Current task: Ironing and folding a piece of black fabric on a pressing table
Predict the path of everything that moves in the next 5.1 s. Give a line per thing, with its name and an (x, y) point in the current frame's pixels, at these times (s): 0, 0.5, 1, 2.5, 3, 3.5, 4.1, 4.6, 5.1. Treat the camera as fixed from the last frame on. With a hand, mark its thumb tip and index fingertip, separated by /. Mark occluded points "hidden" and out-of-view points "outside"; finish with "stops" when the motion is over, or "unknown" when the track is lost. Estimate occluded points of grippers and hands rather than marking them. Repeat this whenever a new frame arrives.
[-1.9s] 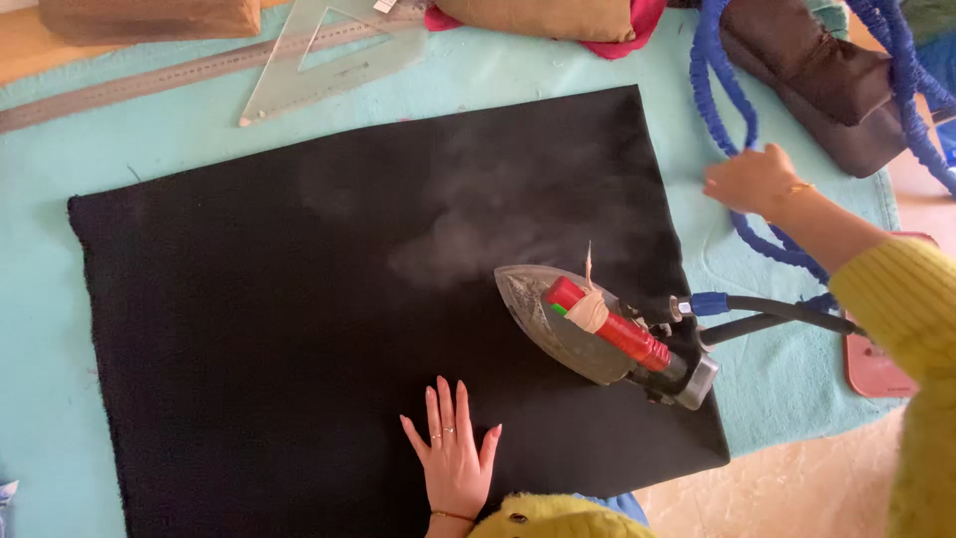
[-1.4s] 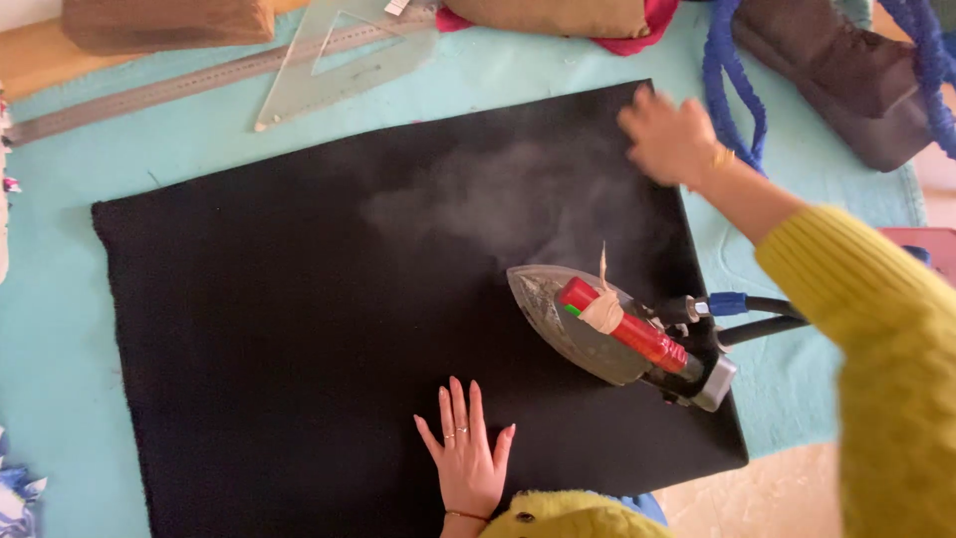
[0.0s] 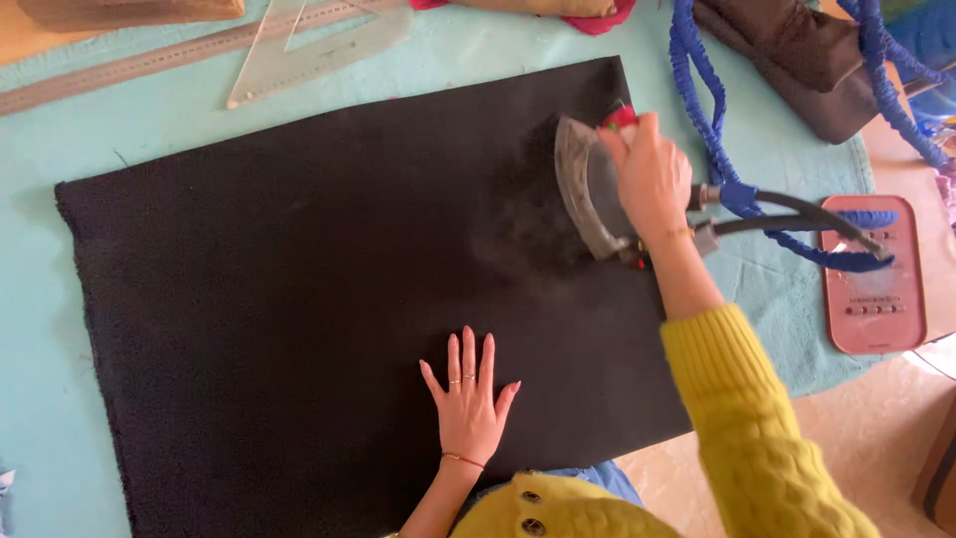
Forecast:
steam iron with red handle: (615, 191) (609, 167) (616, 302) (545, 143) (586, 313) (527, 252) (455, 157) (459, 156) (476, 186)
left hand: (519, 381)/(489, 335) (519, 382)/(488, 334) (536, 389)/(515, 340) (533, 389)/(509, 339) (552, 414)/(550, 395) (558, 422)/(560, 392) (556, 424)/(559, 393) (556, 425)/(559, 390) (548, 419)/(548, 412)
right hand: (604, 133)/(638, 139) (603, 101)/(635, 117) (596, 273)/(636, 274) (502, 104)/(541, 95) (555, 316)/(590, 296) (479, 244)/(511, 214) (391, 130)/(439, 118) (392, 134)/(437, 108) (420, 179)/(455, 154)

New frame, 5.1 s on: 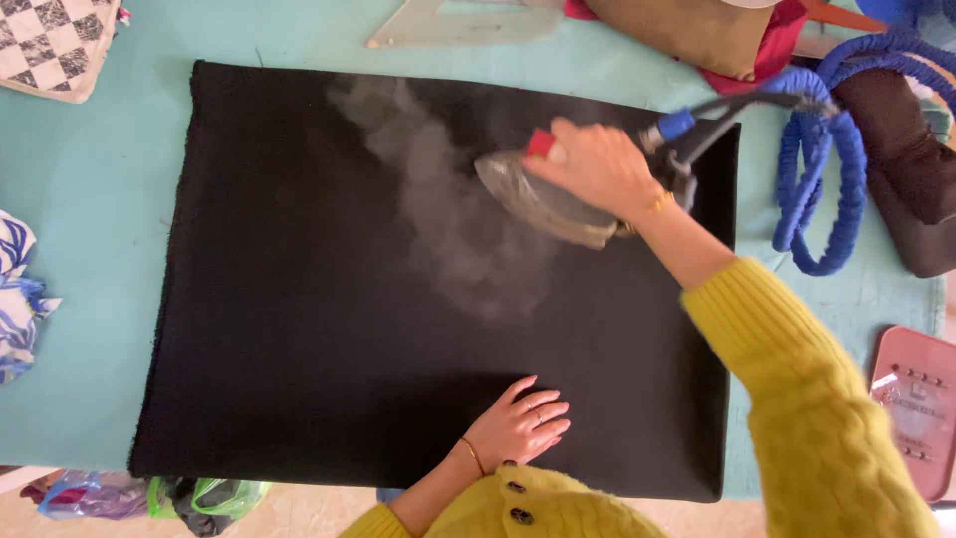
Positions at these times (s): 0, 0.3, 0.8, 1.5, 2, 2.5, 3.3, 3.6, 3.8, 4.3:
steam iron with red handle: (568, 191) (604, 314) (622, 315) (617, 180) (617, 180) (614, 166) (605, 335) (556, 289) (527, 237) (510, 173)
left hand: (560, 431)/(562, 424) (565, 441)/(565, 438) (569, 447)/(585, 417) (569, 439)/(581, 414) (569, 437)/(579, 413) (568, 436)/(578, 413) (567, 443)/(571, 439) (566, 441)/(572, 441) (567, 443)/(573, 443) (573, 447)/(573, 442)
right hand: (528, 164)/(567, 153) (573, 321)/(611, 298) (587, 315)/(632, 309) (588, 150)/(632, 137) (588, 148)/(630, 132) (588, 122)/(635, 124) (574, 346)/(603, 314) (520, 282)/(550, 255) (492, 210)/(529, 203) (471, 133)/(516, 124)

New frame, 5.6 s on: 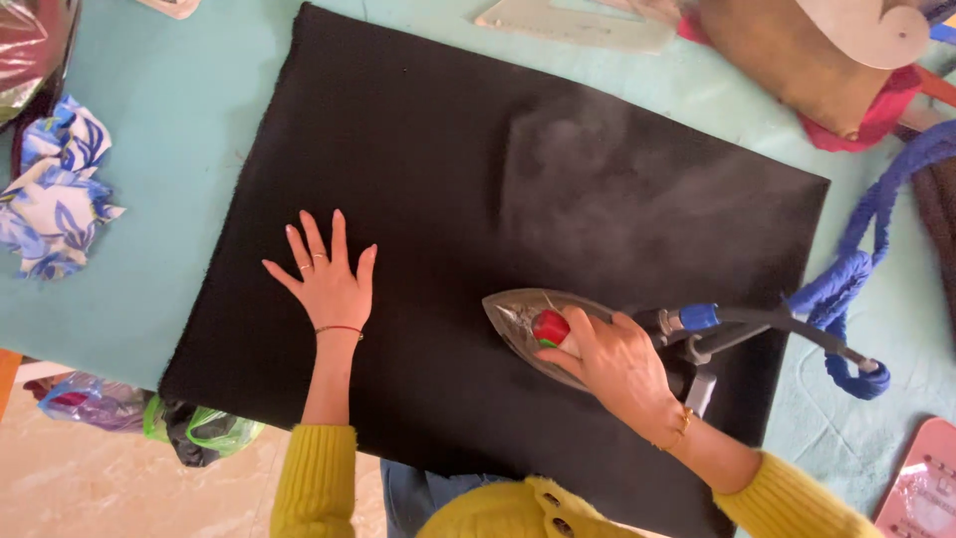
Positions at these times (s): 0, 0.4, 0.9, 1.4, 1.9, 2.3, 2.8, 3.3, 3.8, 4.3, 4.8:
steam iron with red handle: (575, 342) (531, 212) (528, 156) (528, 157) (559, 267) (606, 322) (619, 172) (620, 168) (621, 171) (628, 281) (670, 412)
right hand: (538, 358)/(566, 320) (505, 182)/(539, 171) (503, 100)/(551, 104) (504, 99)/(550, 102) (529, 250)/(563, 238) (568, 328)/(602, 306) (587, 143)/(631, 134) (586, 134)/(627, 114) (591, 153)/(622, 118) (615, 253)/(612, 230) (627, 370)/(636, 363)

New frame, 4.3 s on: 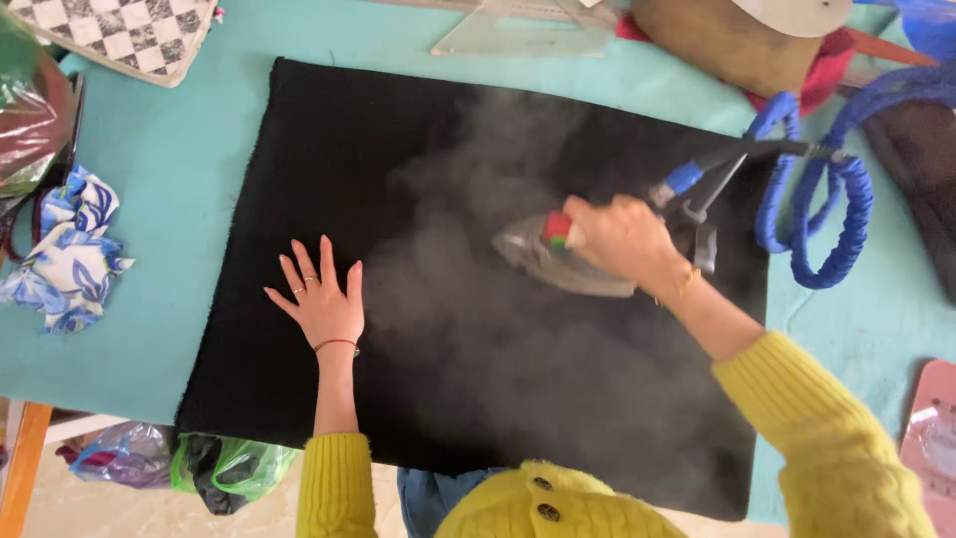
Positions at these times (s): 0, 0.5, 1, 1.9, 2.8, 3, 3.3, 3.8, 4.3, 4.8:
black fabric: (485, 284) (485, 284) (485, 284) (485, 284) (504, 270) (517, 282) (500, 315) (550, 302) (563, 261) (559, 271)
steam iron with red handle: (583, 254) (626, 353) (628, 371) outside hidden hidden hidden hidden (882, 499) (882, 499)
left hand: (359, 265)/(324, 239) (359, 263)/(324, 237) (359, 263)/(324, 237) (195, 412)/(186, 407) (273, 459)/(265, 452) (294, 491)/(296, 505) outside (356, 452)/(346, 434) (445, 385)/(452, 352) (446, 383)/(441, 362)
right hand: (583, 238)/(576, 217) (608, 345)/(615, 337) (624, 354)/(623, 354) outside (513, 472)/(505, 435) outside outside (390, 475)/(393, 448) (545, 359)/(545, 334) (454, 402)/(463, 356)

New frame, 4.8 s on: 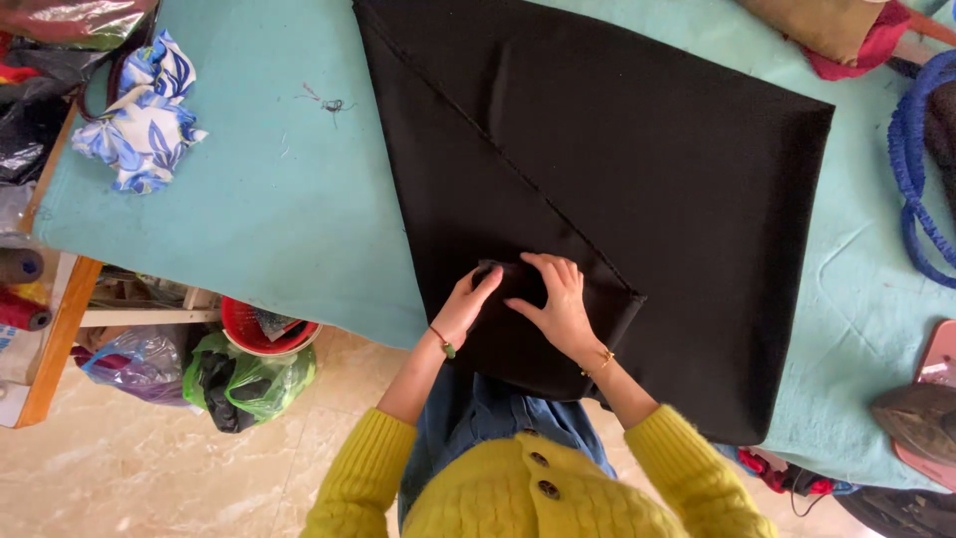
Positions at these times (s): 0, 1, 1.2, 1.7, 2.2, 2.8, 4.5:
left hand: (520, 263)/(500, 262) (475, 264)/(501, 255) (494, 276)/(509, 264) (515, 293)/(517, 292) (510, 299)/(507, 295) (521, 292)/(518, 294) (534, 345)/(527, 345)
right hand: (509, 301)/(523, 258) (510, 297)/(520, 277) (508, 298)/(517, 290) (534, 314)/(540, 311) (532, 305)/(539, 304) (528, 307)/(533, 305) (758, 91)/(745, 64)

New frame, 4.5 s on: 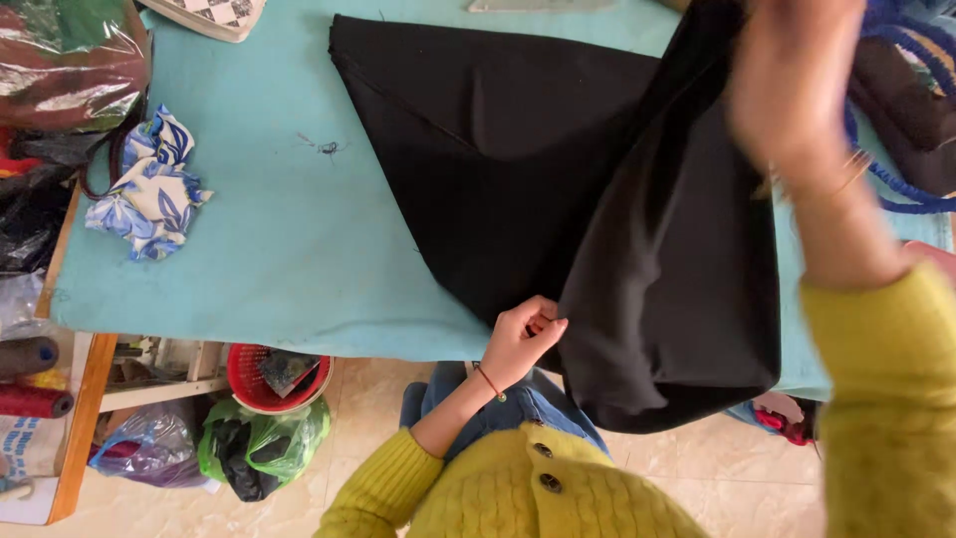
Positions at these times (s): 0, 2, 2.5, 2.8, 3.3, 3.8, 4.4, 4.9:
black fabric: (597, 209) (729, 194) outside outside (579, 95) (565, 117) (572, 130) (563, 135)
left hand: (564, 323)/(557, 324) (359, 52)/(360, 47) unknown

